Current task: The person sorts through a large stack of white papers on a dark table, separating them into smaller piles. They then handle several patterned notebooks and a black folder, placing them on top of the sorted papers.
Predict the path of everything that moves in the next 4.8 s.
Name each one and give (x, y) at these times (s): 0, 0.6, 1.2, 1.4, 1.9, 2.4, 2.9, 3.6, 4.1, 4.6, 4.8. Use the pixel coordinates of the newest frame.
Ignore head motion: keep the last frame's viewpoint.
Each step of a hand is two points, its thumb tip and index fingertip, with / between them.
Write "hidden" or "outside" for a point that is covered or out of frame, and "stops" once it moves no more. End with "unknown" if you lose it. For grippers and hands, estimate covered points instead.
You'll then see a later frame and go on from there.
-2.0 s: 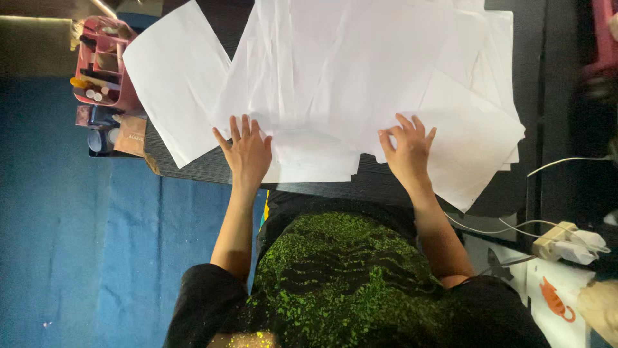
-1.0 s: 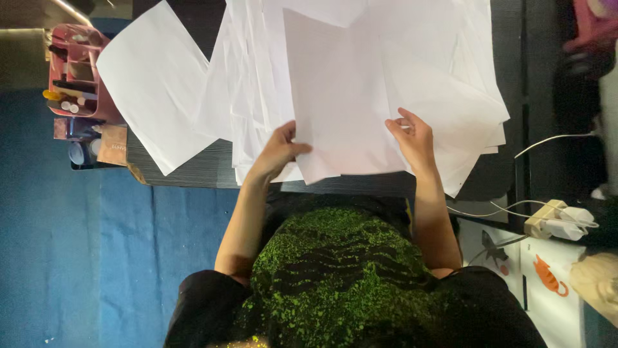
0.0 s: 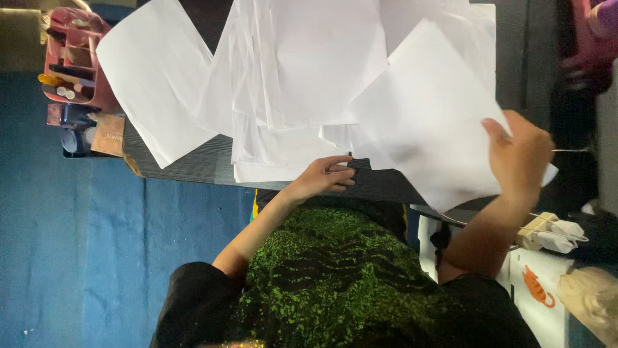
stack of white papers: (439, 116) (438, 62) (387, 73) (387, 66) (398, 50) (404, 75) (392, 133) (474, 82) (436, 79) (436, 105) (455, 69)
left hand: (348, 171)/(350, 157) (299, 83)/(258, 58) (293, 120)/(289, 102) (292, 142)/(297, 109) (329, 127)/(301, 88) (325, 107)/(294, 75) (326, 143)/(310, 122) (258, 80)/(257, 69) (303, 137)/(310, 124) (317, 134)/(328, 121) (295, 85)/(274, 76)
right hand: (486, 123)/(498, 122) (468, 104)/(469, 93) (410, 108)/(408, 97) (413, 107)/(409, 88) (417, 109)/(437, 79) (441, 110)/(449, 84) (405, 130)/(411, 117) (450, 133)/(453, 121) (429, 131)/(433, 127) (408, 128)/(433, 106) (443, 115)/(470, 113)

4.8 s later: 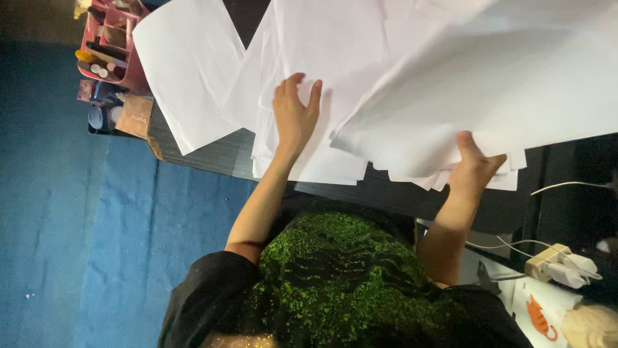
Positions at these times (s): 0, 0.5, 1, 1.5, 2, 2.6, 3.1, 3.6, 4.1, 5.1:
stack of white papers: (483, 87) (491, 124) (466, 82) (468, 110) (483, 97) (467, 108) (441, 83) (408, 108) (413, 123) (401, 144)
white paper sheet: (189, 71) (189, 71) (189, 71) (189, 71) (187, 67) (375, 54) hidden hidden hidden hidden
left hand: (322, 88)/(302, 77) (291, 87)/(289, 72) (343, 148)/(339, 113) (303, 125)/(305, 111) (163, 92)/(153, 89) (281, 109)/(281, 107) (346, 171)/(331, 121) (333, 134)/(321, 115) (336, 145)/(322, 124) (331, 151)/(328, 144)
right hand: (466, 132)/(494, 133) (482, 138)/(474, 120) (465, 140)/(485, 114) (449, 139)/(448, 142) (487, 144)/(504, 127) (458, 142)/(450, 125) (461, 116)/(469, 122) (448, 133)/(459, 119) (488, 133)/(600, 78) (409, 162)/(422, 137)

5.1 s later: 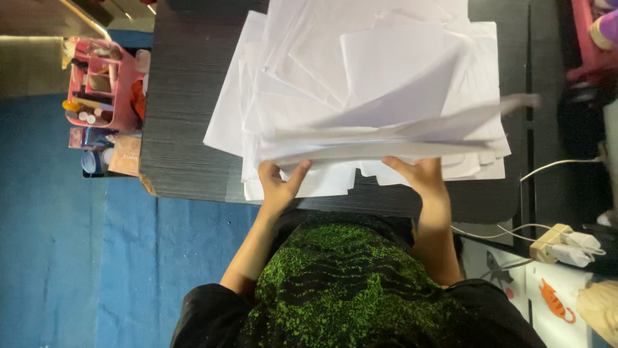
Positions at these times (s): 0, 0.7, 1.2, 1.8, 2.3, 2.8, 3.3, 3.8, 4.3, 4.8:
stack of white papers: (377, 145) (529, 150) (483, 103) (472, 103) (435, 92) (443, 94) (518, 124) (464, 95) (439, 89) (547, 169)
left hand: (309, 161)/(306, 154) (361, 137)/(341, 97) (338, 109)/(313, 86) (337, 114)/(326, 115) (343, 152)/(331, 126) (333, 154)/(326, 138) (357, 116)/(341, 87) (348, 140)/(350, 134) (307, 128)/(338, 127) (367, 123)/(362, 108)
right hand: (388, 161)/(397, 135) (528, 154)/(547, 136) (489, 139)/(493, 117) (466, 148)/(469, 142) (442, 145)/(476, 114) (431, 146)/(451, 129) (525, 169)/(537, 139) (453, 146)/(457, 142) (442, 136)/(451, 137) (545, 173)/(547, 162)

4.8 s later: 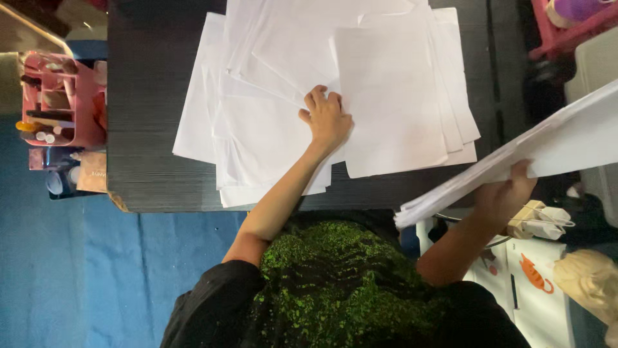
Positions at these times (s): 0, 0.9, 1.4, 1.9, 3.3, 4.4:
stack of white papers: (517, 155) (448, 82) (518, 120) (465, 94) (489, 117) (500, 96)
left hand: (344, 119)/(338, 104) (317, 131)/(341, 115) (364, 95)/(344, 72) (350, 108)/(356, 101) (365, 64)/(362, 50) (358, 82)/(368, 77)
right hand: (515, 159)/(517, 148) (440, 128)/(475, 108) (523, 158)/(551, 139) (454, 136)/(460, 116) (491, 140)/(504, 125) (507, 138)/(525, 117)

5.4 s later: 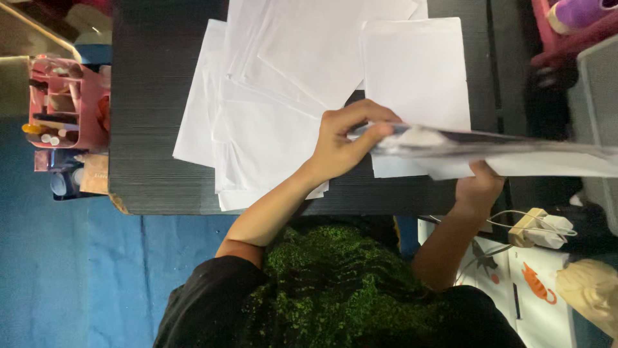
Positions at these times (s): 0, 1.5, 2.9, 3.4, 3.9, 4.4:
stack of white papers: (488, 153) (519, 137) (359, 60) outside outside hidden
thin stack of white papers: hidden hidden (360, 38) (360, 38) (360, 38) (340, 91)
left hand: (387, 124)/(396, 114) (397, 86)/(391, 61) (310, 113)/(309, 132) outside outside (316, 85)/(291, 62)
right hand: (493, 163)/(496, 148) (531, 164)/(532, 147) (394, 136)/(396, 134) (409, 134)/(404, 129) (404, 133)/(400, 129) (399, 112)/(408, 105)

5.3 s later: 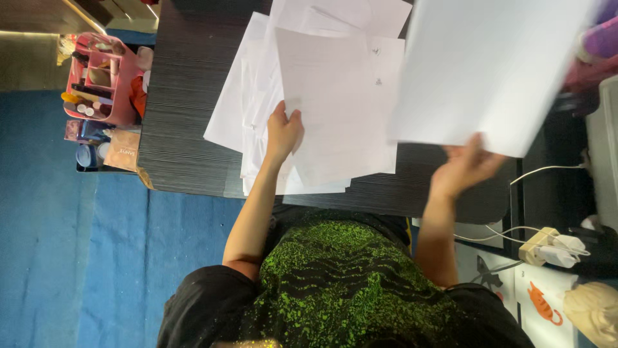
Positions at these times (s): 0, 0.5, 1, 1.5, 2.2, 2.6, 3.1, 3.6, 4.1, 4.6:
thin stack of white papers: (488, 68) (346, 105) (358, 113) (368, 108) (407, 105) (408, 111) (424, 144) (468, 95) (475, 102) (449, 100)
left hand: (296, 110)/(297, 107) (314, 110)/(307, 108) (321, 120)/(309, 100) (327, 118)/(318, 95) (322, 116)/(311, 96) (331, 135)/(323, 120) (328, 139)/(322, 122) (303, 110)/(280, 89) (317, 115)/(289, 98) (336, 135)/(338, 115)
right hand: (477, 137)/(504, 130) (370, 170)/(379, 159) (411, 145)/(424, 134) (383, 149)/(393, 135) (424, 127)/(440, 109) (415, 138)/(435, 117) (411, 145)/(419, 135) (447, 144)/(476, 125) (448, 148)/(453, 130) (433, 158)/(442, 135)

